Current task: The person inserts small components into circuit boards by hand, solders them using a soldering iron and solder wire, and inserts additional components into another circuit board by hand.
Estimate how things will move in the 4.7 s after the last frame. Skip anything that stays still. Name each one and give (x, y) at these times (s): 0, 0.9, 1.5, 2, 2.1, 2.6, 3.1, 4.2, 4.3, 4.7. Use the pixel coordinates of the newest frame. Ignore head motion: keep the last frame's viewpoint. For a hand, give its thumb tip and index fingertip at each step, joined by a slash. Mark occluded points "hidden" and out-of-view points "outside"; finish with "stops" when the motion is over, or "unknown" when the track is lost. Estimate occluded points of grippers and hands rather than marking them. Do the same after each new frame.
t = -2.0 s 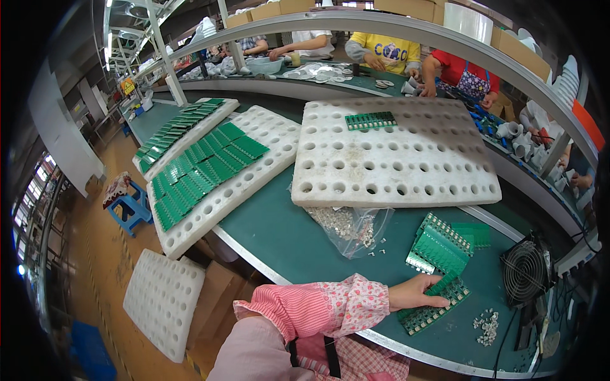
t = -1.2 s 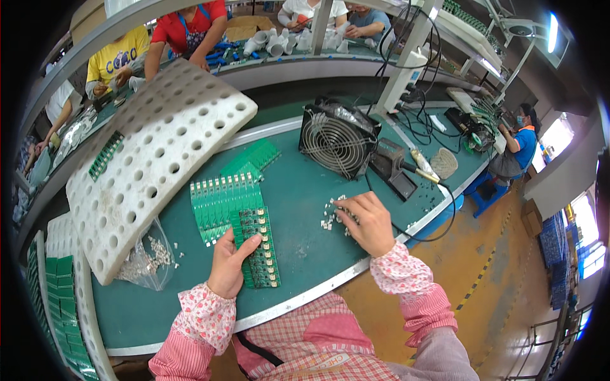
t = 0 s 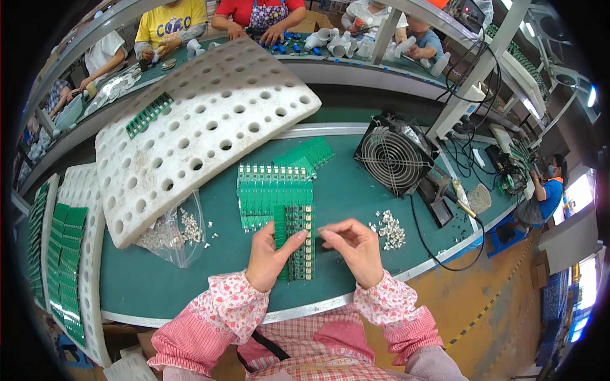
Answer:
green circuit board panel: (295, 243) (292, 249) (299, 257) (298, 263) (299, 262) (298, 257) (297, 257) (299, 259) stops
small white connector: (319, 231) (310, 217) (312, 222) (309, 227) (311, 228) hidden hidden hidden hidden hidden
small white connector: hidden hidden hidden hidden hidden hidden (348, 233) (315, 232) stops
left hand: (303, 234)/(302, 223) (306, 235)/(301, 223) (310, 242)/(304, 229) (309, 245)/(304, 236) (312, 246)/(307, 237) (306, 238)/(302, 229) (309, 238)/(305, 230) (312, 242)/(307, 230) stops
right hand: (327, 235)/(328, 229) (316, 217)/(314, 219) (319, 222)/(316, 223) (317, 226)/(317, 226) (319, 227)/(319, 226) (375, 228)/(376, 221) (353, 239)/(357, 234) (321, 231)/(319, 232) stops

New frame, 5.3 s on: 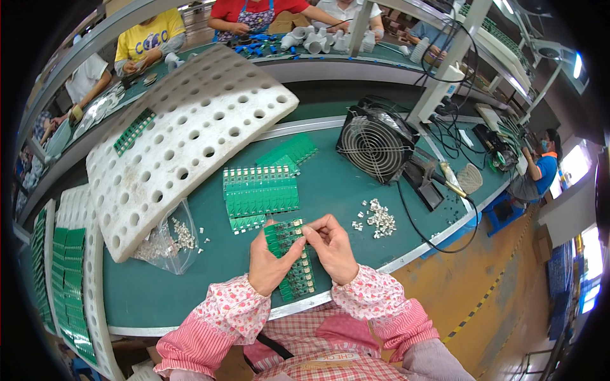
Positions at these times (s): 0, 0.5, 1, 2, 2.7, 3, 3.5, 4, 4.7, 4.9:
small white connector: hidden hidden (329, 224) (333, 228) (333, 224) (316, 236) (310, 239) stops
right hand: (304, 229)/(308, 229) (366, 208)/(369, 200) (342, 230)/(337, 217) (338, 231)/(338, 223) (337, 229)/(335, 221) (321, 238)/(319, 230) (314, 242)/(318, 226) (317, 244)/(320, 228) (315, 244)/(321, 232) (313, 247)/(320, 237)

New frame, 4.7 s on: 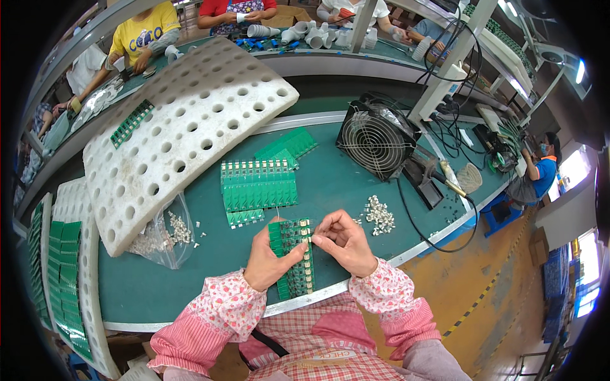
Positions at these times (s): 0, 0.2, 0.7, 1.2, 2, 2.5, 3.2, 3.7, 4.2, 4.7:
green circuit board panel: (292, 259) (291, 260) (288, 256) (288, 254) (291, 235) (290, 232) (292, 239) (295, 244) (287, 235) (290, 234)
small white connector: hidden hidden hidden hidden hidden hidden hidden hidden (333, 231) (318, 230)
left hand: (306, 245)/(301, 236) (305, 247)/(298, 237) (302, 243)/(294, 233) (300, 242)/(294, 231) (300, 242)/(296, 222) (301, 239)/(296, 220) (308, 246)/(302, 226) (311, 253)/(307, 230) (298, 238)/(293, 222) (302, 240)/(297, 224)
right hand: (316, 240)/(322, 228) (313, 242)/(321, 232) (310, 252)/(312, 246) (308, 250)/(309, 248) (339, 216)/(343, 212) (320, 231)/(322, 228) (317, 224)/(316, 225) (316, 229)/(319, 228) (345, 228)/(348, 222) (323, 230)/(324, 227)

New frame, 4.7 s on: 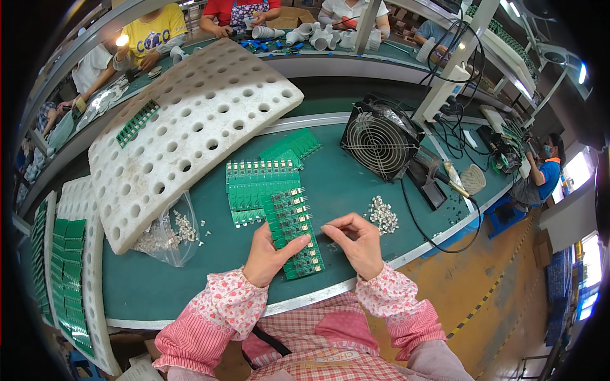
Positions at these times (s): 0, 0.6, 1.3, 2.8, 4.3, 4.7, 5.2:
small white connector: hidden hidden hidden (337, 219) (334, 232) (323, 237) (315, 239)
right hand: (327, 230)/(328, 227) (318, 229)/(316, 230) (318, 234)/(321, 231) (343, 223)/(342, 216) (340, 235)/(344, 230) (329, 237)/(327, 236) (319, 240)/(319, 239)

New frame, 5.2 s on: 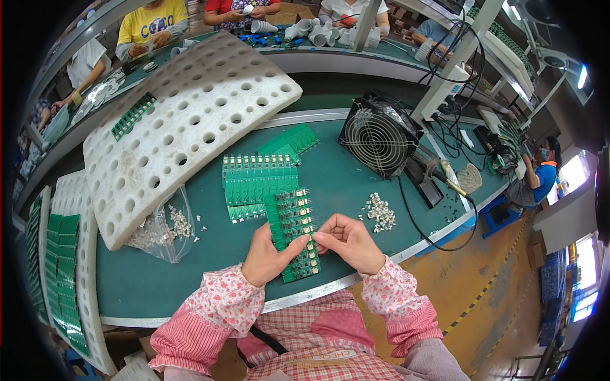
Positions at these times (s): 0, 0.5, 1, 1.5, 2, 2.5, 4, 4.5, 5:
green circuit board panel: (293, 235) (265, 213) (280, 224) (281, 225) (279, 225) (280, 224) (287, 222) stops
left hand: (306, 240)/(303, 226) (281, 218)/(277, 204) (296, 228)/(291, 215) (298, 229)/(292, 215) (297, 231)/(291, 216) (294, 230)/(289, 215) (304, 237)/(300, 219) (307, 241)/(301, 221) (309, 246)/(303, 225)
right hand: (316, 236)/(317, 236) (325, 227)/(325, 217) (314, 231)/(311, 231) (312, 231)/(308, 232) (306, 233)/(308, 232) (348, 226)/(354, 217) (330, 237)/(330, 235) (321, 238)/(322, 239) (319, 238)/(319, 240)

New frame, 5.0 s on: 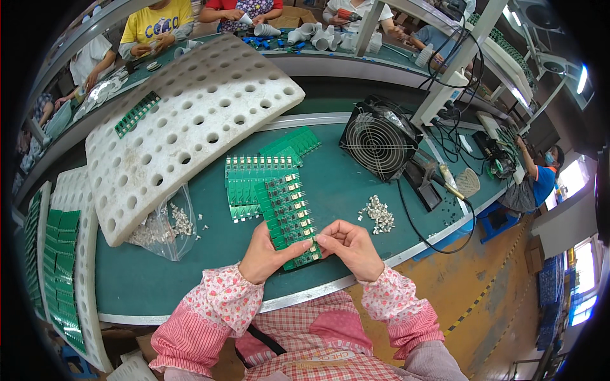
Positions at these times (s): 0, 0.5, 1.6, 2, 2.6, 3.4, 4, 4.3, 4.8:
small white connector: hidden hidden hidden hidden hidden hidden (343, 239) (320, 242) (315, 243)
right hand: (320, 238)/(320, 239) (317, 235)/(320, 229) (361, 228)/(362, 222) (370, 225)/(371, 217) (351, 233)/(355, 231) (359, 240)/(363, 235) (349, 243)/(351, 238) (326, 243)/(323, 242) (320, 242)/(319, 243)

